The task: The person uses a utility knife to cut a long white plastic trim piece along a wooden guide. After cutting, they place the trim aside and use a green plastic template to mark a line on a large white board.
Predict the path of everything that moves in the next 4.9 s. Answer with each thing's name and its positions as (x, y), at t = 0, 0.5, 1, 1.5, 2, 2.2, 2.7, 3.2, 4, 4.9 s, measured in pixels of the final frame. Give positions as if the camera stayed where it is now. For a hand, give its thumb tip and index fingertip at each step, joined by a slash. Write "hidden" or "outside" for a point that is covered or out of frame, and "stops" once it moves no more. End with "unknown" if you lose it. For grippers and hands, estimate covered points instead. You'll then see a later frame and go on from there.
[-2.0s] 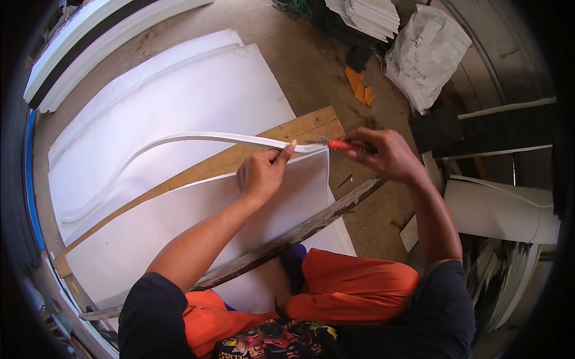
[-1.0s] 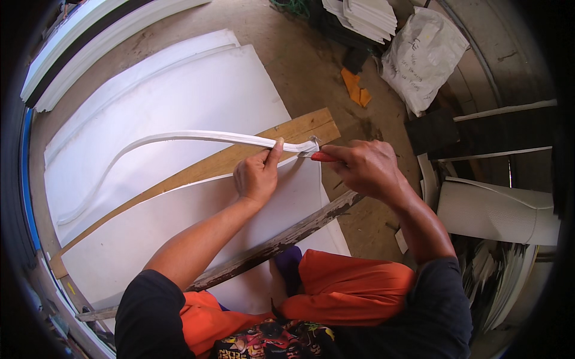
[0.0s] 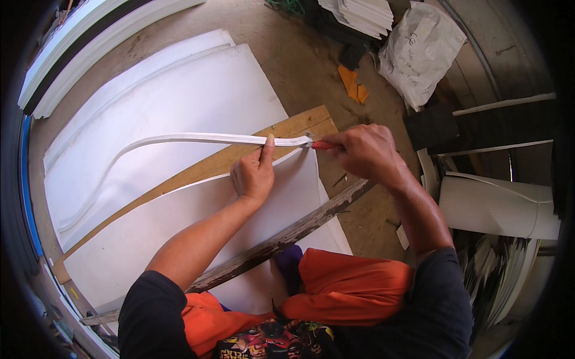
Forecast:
long white plastic trim strip: (180, 137) (176, 135) (159, 126) (78, 138) (49, 303) (67, 324) (98, 334) (82, 324) (72, 327) hidden
red utility knife: (321, 144) (332, 137) (290, 109) (229, 119) (141, 115) (102, 158) (57, 246) hidden (36, 252) (92, 265)
left hand: (272, 138)/(269, 163) (266, 134)/(267, 160) (246, 129)/(254, 133) (48, 150)/(62, 135) unknown
right hand: (334, 149)/(330, 143) (344, 140)/(339, 133) (280, 130)/(291, 129) (228, 129)/(236, 134) (147, 128)/(160, 126) (112, 166)/(122, 158) (64, 246)/(66, 238) unknown

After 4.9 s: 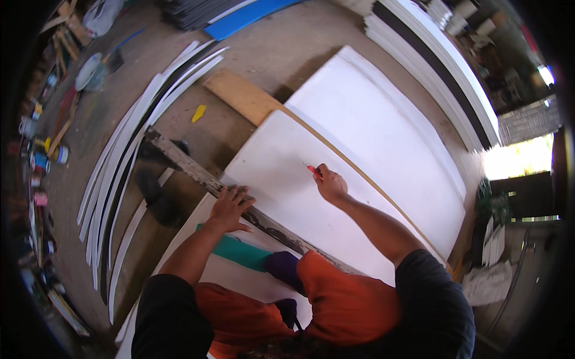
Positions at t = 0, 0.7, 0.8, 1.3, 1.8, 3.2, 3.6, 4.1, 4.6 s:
red utility knife: (313, 171) (385, 246) (369, 266) (349, 289) (346, 302) stops
large white board: (314, 193) (314, 193) (314, 193) (314, 193) (355, 234) (373, 269) (372, 268) (371, 271) (371, 266)
light wooden plank: (346, 160) (346, 160) (346, 160) (346, 160) (346, 160) (329, 182) (317, 209) (317, 214) (321, 219)
left hand: (251, 231)/(253, 199) (256, 222)/(251, 190) (274, 221)/(270, 198) (369, 245)/(367, 228) (370, 243)/(370, 227) (401, 294)/(401, 292) stops
right hand: (314, 174)/(320, 172) (386, 247)/(389, 243) (365, 271)/(369, 263) (341, 293)/(347, 283) (394, 227)/(402, 216) (385, 244)/(385, 218) (374, 269)/(376, 247) (362, 263)/(362, 243) (361, 262)/(358, 246)

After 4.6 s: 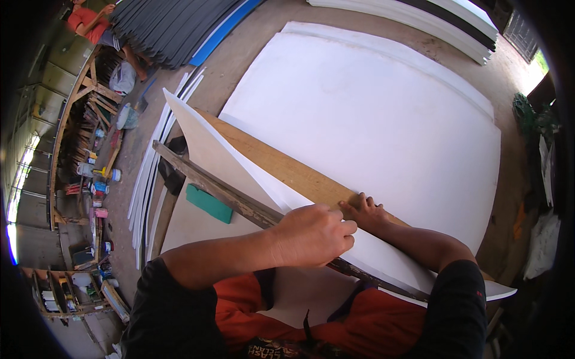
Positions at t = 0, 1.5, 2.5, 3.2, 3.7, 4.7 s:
red utility knife: (328, 272) (328, 272) (328, 272) (328, 272) (328, 272) (319, 288)
green plastic template: (209, 204) (209, 204) (209, 204) (213, 206) (210, 204) (402, 243)
large white board: (304, 205) (362, 206) (360, 187) stops
light wooden plank: (319, 187) (469, 294) stops
long worn dark straightedge: (274, 221) (274, 221) (268, 232) (264, 223) (282, 239) (419, 300)
left hand: (335, 244)/(339, 239) (358, 198)/(358, 166) (230, 194)/(225, 185) (209, 205)/(213, 214) (204, 194)/(204, 195) (401, 218)/(392, 211)
right hand: (350, 223)/(342, 203) (440, 236)/(455, 231) (287, 227)/(285, 201) (235, 241)/(234, 226) (280, 239)/(283, 231) (321, 290)/(320, 283)

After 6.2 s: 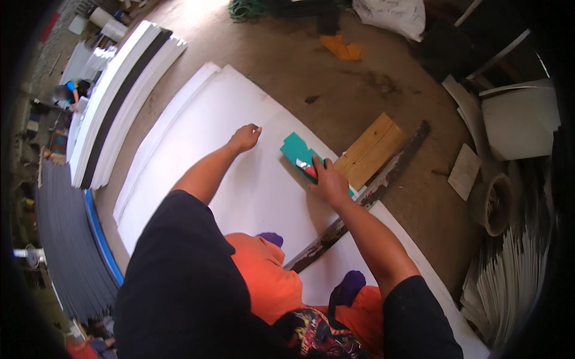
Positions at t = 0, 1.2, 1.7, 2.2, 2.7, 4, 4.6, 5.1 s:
red utility knife: (309, 171) (291, 158) (291, 157) (290, 156) (338, 168) (358, 180) (333, 188) (331, 185)
green plastic template: (311, 165) (298, 150) (296, 149) (295, 150) (297, 156) stops
left hand: (262, 127)/(257, 129) (277, 123)/(286, 128) (276, 121)/(284, 128) (279, 130)/(282, 127) (276, 129)/(278, 127) (326, 177)/(324, 166) stops
right hand: (314, 186)/(317, 157) (300, 177)/(304, 147) (300, 175)/(304, 146) (293, 174)/(300, 146) (330, 178)/(338, 174) (346, 187)/(359, 178) (317, 204)/(336, 193) (314, 201)/(333, 189)

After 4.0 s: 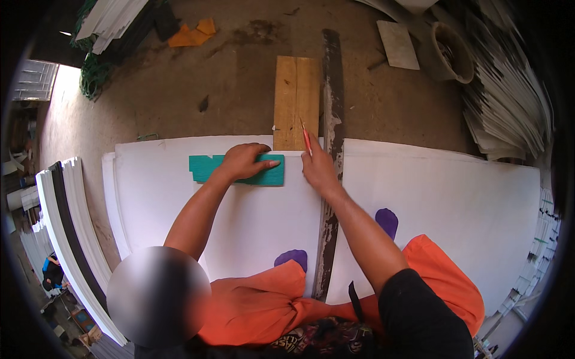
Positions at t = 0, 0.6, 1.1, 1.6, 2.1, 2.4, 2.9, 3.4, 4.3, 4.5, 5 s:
red utility knife: (307, 141) (290, 170) (287, 170) (289, 173) (288, 168) (288, 168) (287, 164) (288, 162) (288, 168) (288, 168) (287, 160)
right hand: (302, 154)/(307, 134) (291, 192)/(299, 167) (286, 193)/(293, 166) (288, 187)/(297, 165) (289, 195)/(293, 165) (286, 196)/(293, 165) (285, 192)/(294, 162) (286, 188)/(295, 161) (286, 191)/(295, 164) (288, 197)/(296, 168) (286, 190)/(295, 158)

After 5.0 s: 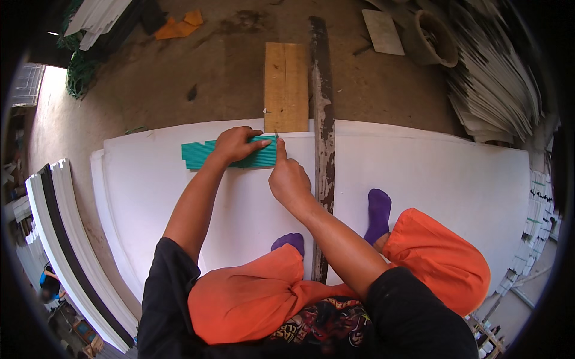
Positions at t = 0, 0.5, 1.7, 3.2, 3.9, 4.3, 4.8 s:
red utility knife: (278, 143) (277, 142) (284, 153) (293, 151) (283, 149) (276, 148) (277, 153)
right hand: (279, 172)/(285, 141) (278, 170)/(284, 141) (286, 181)/(293, 151) (294, 169)/(299, 145) (287, 166)/(288, 141) (279, 172)/(282, 145) (281, 180)/(285, 153)

